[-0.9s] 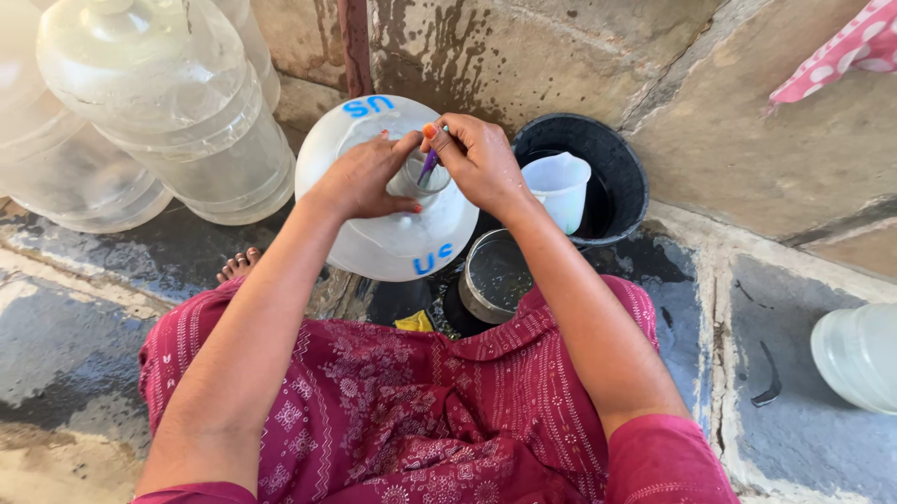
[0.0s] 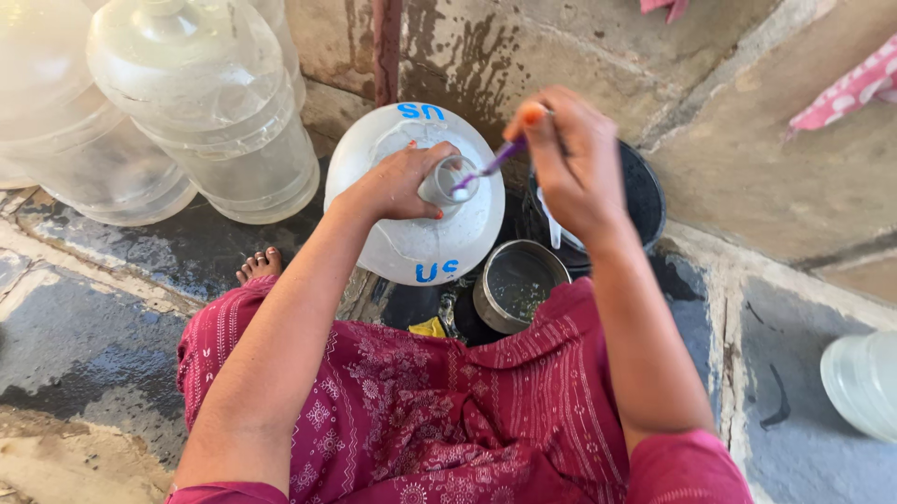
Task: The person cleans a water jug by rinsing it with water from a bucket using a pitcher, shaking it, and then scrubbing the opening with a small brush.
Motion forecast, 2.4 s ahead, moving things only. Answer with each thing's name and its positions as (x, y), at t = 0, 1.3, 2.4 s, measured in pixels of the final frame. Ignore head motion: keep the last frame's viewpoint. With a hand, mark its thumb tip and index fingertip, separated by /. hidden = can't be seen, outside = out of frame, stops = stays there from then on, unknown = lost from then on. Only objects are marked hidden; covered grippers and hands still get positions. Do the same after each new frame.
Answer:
small purple brush: (489, 165) (455, 185) (448, 180)
right hand: (523, 114)/(517, 137) (444, 147)/(455, 167) (452, 139)/(453, 159)

